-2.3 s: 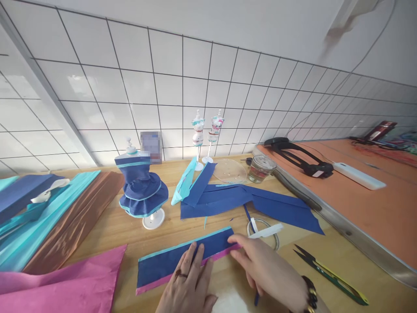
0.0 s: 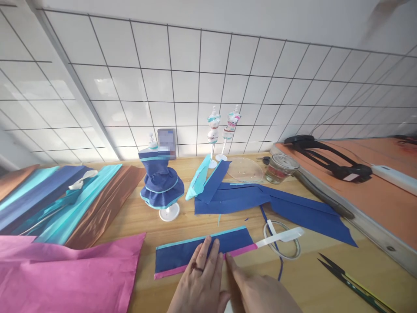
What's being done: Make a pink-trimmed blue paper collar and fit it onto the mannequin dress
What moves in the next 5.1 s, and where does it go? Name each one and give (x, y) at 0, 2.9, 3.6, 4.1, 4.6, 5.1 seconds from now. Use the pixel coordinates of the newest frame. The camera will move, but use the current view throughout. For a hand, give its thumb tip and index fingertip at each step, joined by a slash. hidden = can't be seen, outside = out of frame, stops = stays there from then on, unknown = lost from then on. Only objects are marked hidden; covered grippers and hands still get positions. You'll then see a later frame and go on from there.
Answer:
right hand: (248, 290)/(228, 260) (237, 277)/(237, 248) (244, 264)/(250, 248) (239, 259)/(250, 248) (277, 305)/(265, 270) outside/(301, 301)

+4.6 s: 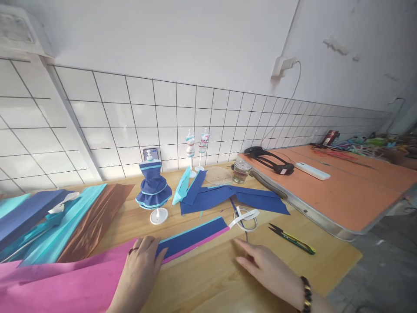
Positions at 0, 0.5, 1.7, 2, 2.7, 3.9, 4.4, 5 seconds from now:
left hand: (162, 246)/(162, 243) (154, 246)/(155, 253) (142, 267)/(157, 241) (141, 271)/(148, 267) (147, 268)/(148, 274) (150, 271)/(149, 273) (151, 268)/(148, 271) (152, 258)/(147, 267)
right hand: (241, 254)/(235, 239) (268, 266)/(261, 257) (225, 275)/(218, 268) (226, 273)/(219, 268) (226, 272)/(218, 267) (226, 274)/(220, 265) (226, 274)/(220, 265) (223, 276)/(217, 267)

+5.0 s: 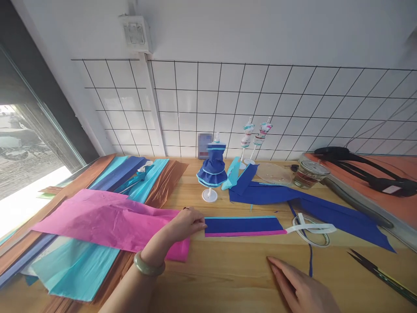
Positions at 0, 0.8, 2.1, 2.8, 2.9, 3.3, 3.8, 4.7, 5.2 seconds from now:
left hand: (206, 225)/(202, 230) (201, 208)/(201, 211) (202, 208)/(201, 211) (201, 207)/(200, 214) stops
right hand: (277, 272)/(268, 261) (211, 234)/(204, 239) (210, 233)/(204, 238) (197, 241)/(196, 245) (197, 239)/(197, 243) (209, 238)/(205, 247) (205, 239)/(202, 246) (213, 237)/(217, 249) (213, 239)/(213, 244)

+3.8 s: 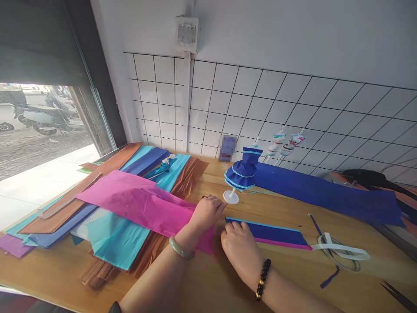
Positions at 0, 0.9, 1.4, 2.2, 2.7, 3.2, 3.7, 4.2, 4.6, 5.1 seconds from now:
right hand: (231, 237)/(226, 243) (241, 236)/(243, 248) (239, 238)/(237, 243) (232, 230)/(229, 239) (231, 230)/(229, 239) (235, 230)/(229, 236) (233, 231)/(227, 235) stops

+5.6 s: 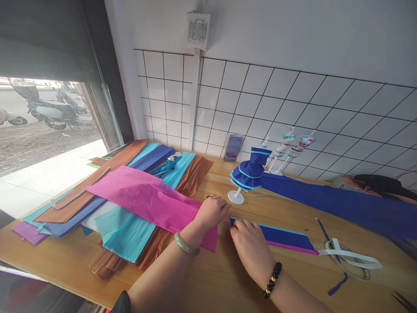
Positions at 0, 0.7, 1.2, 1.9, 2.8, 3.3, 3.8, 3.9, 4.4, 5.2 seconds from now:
right hand: (238, 234)/(234, 242) (234, 232)/(230, 236) (239, 235)/(236, 241) (236, 233)/(231, 240) (234, 234)/(230, 237) (235, 235)/(229, 237) (235, 236)/(230, 234) (234, 236)/(228, 234) (232, 233)/(229, 236) (240, 231)/(233, 236)

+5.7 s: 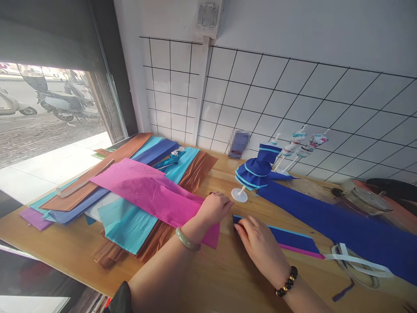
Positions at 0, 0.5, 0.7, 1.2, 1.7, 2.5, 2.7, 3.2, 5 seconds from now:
blue paper strip with pink and teal trim: (278, 237) (278, 237) (278, 237) (282, 238) (291, 238) (334, 239) (353, 242) outside hidden
left hand: (233, 202)/(230, 209) (233, 203)/(230, 209) (233, 203)/(230, 209) (236, 204)/(234, 209) (239, 206)/(237, 211) (241, 208)/(238, 212) stops
right hand: (238, 226)/(238, 231) (238, 228)/(234, 233) (238, 227)/(239, 236) (252, 229)/(252, 240) (265, 229)/(265, 240) (385, 244)/(380, 262) outside outside unknown

